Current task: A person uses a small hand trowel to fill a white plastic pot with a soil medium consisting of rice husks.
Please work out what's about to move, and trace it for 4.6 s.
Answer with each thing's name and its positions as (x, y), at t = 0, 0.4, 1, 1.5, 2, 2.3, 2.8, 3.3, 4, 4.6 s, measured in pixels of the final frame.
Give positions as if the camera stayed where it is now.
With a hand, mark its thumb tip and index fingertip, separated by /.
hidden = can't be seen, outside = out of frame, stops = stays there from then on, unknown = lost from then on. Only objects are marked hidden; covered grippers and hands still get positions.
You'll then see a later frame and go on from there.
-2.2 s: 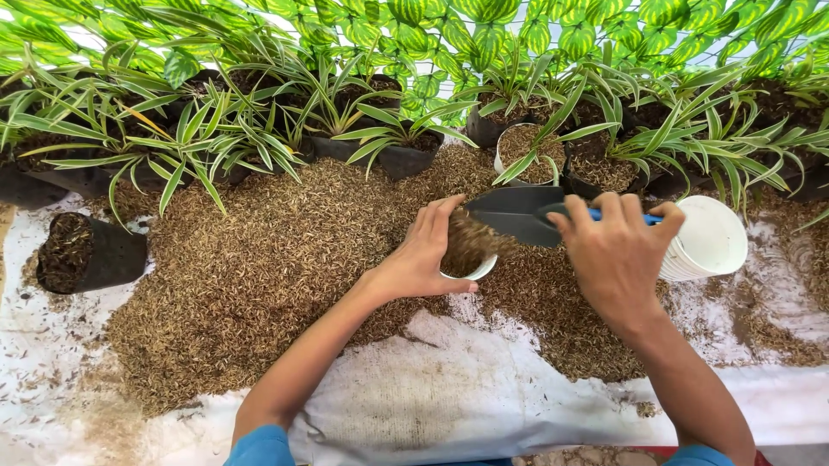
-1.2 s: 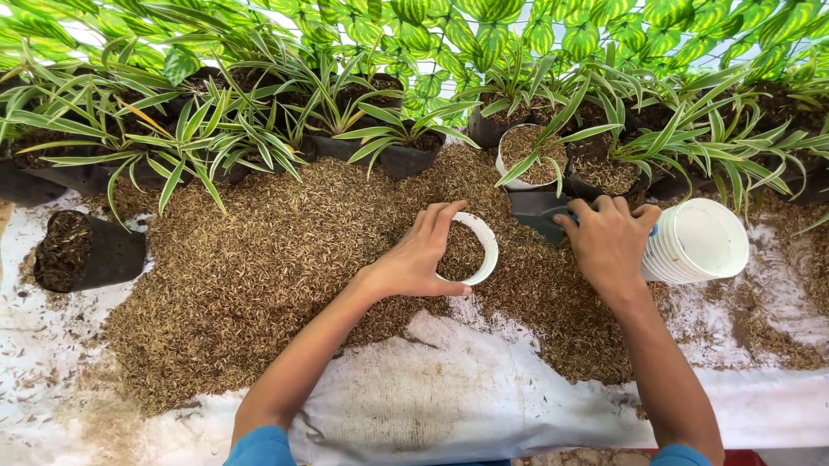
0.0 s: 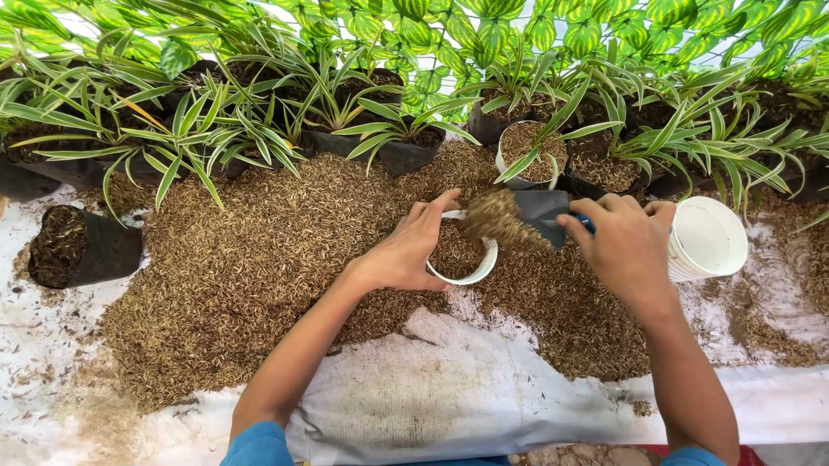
hand trowel with black blade and blue handle: (547, 216) (597, 214) (547, 224) (518, 218) (545, 211) (544, 208) (566, 206) (529, 200) (517, 226) (521, 213)
left hand: (446, 289)/(455, 193) (458, 299)/(464, 194) (458, 299)/(462, 198) (460, 297)/(463, 197) (453, 302)/(459, 195) (448, 296)/(455, 189) (455, 238)/(444, 193) (428, 221)/(439, 215) stops
right hand: (562, 218)/(571, 210) (606, 210)/(624, 212) (561, 222)/(571, 221) (525, 218)/(535, 214) (557, 214)/(570, 208) (560, 215)/(570, 208) (560, 204)/(563, 182) (511, 190)/(518, 177) (498, 206)/(497, 198) (497, 210)/(489, 222)

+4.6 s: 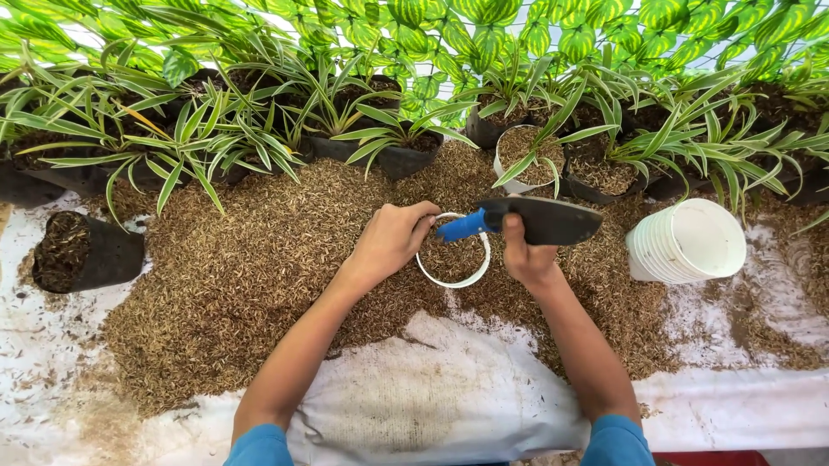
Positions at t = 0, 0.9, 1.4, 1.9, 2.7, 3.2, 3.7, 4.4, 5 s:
hand trowel with black blade and blue handle: (518, 217) (494, 231) (482, 259) (503, 242) (521, 220) (509, 231) (521, 229) (507, 232) (526, 218)
right hand: (495, 214)/(487, 226) (482, 231)/(474, 243) (477, 258)/(459, 260) (496, 241)/(491, 257) (503, 220)/(495, 207) (512, 218)/(490, 212) (510, 223)/(500, 236) (495, 230)/(489, 248) (509, 214)/(501, 232)

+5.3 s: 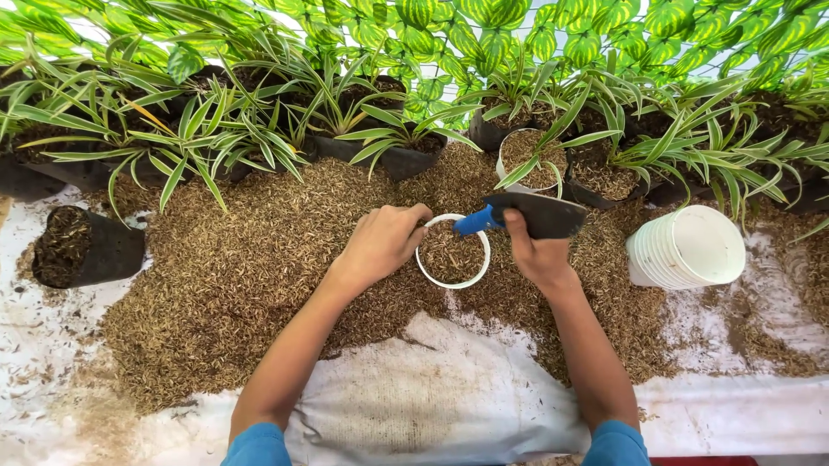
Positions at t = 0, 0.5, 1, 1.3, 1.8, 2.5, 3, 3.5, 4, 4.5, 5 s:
hand trowel with black blade and blue handle: (516, 212) (513, 217) (512, 219) (513, 217) (511, 219) (507, 210) (499, 202) (553, 228) (545, 220) (518, 221) (519, 223)
left hand: (422, 230)/(428, 222) (423, 235)/(436, 220) (423, 231)/(435, 217) (416, 251)/(430, 221) (417, 236)/(432, 217) (435, 246)/(444, 218) (445, 298)/(445, 218) (442, 305)/(448, 211) (438, 306)/(445, 215) (439, 307)/(445, 216) (426, 301)/(439, 204)
right hand: (509, 209)/(503, 232) (496, 212)/(497, 238) (493, 217)/(496, 239) (496, 212)/(499, 237) (490, 215)/(495, 236) (489, 207)/(495, 224) (471, 224)/(473, 207) (576, 243)/(579, 222) (569, 237)/(568, 220) (541, 233)/(532, 222) (546, 240)/(542, 216)

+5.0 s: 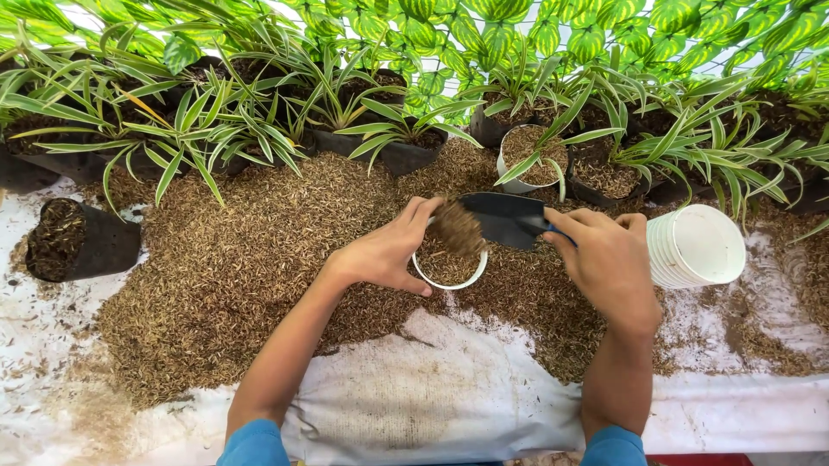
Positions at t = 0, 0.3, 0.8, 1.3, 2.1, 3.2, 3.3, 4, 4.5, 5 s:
hand trowel with black blade and blue handle: (521, 220) (551, 219) (517, 216) (514, 218) (570, 186) (528, 220) (512, 222) (526, 224) (504, 236) (518, 223)
left hand: (427, 297)/(440, 200) (434, 294)/(447, 193) (432, 295)/(451, 198) (424, 296)/(443, 195) (435, 307)/(451, 202) (438, 306)/(452, 213) (437, 305)/(452, 212) (436, 303)/(455, 207) stops
right hand: (548, 237)/(544, 213) (577, 233)/(577, 215) (537, 230)/(529, 221) (538, 231)/(532, 222) (534, 200)/(530, 199) (520, 224)/(511, 222) (510, 229)/(499, 226) (520, 225)/(514, 231) (492, 236)/(484, 235) (510, 222)/(505, 223)

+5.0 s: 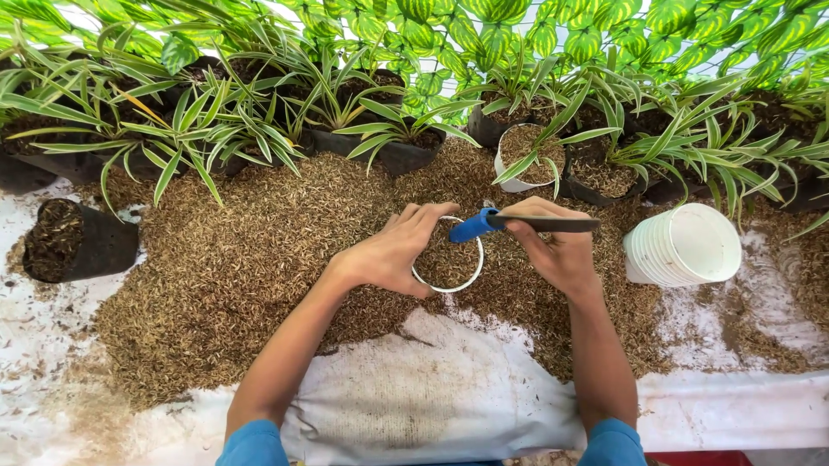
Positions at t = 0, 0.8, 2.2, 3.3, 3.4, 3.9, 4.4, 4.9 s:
hand trowel with black blade and blue handle: (516, 223) (524, 207) (499, 229) (522, 224) (510, 220) (501, 254) (508, 240) (531, 194)
left hand: (426, 296)/(454, 205) (427, 297)/(453, 205) (428, 297)/(453, 207) (428, 298)/(453, 208) (427, 295)/(450, 211) (430, 297)/(453, 209) (429, 297)/(450, 210) (426, 302)/(443, 251)
right hand: (508, 222)/(503, 224) (518, 203)/(512, 214) (489, 229)/(482, 226) (511, 222)/(502, 221) (503, 219)/(495, 218) (489, 252)/(482, 253) (496, 243)/(489, 246) (533, 202)/(529, 207)

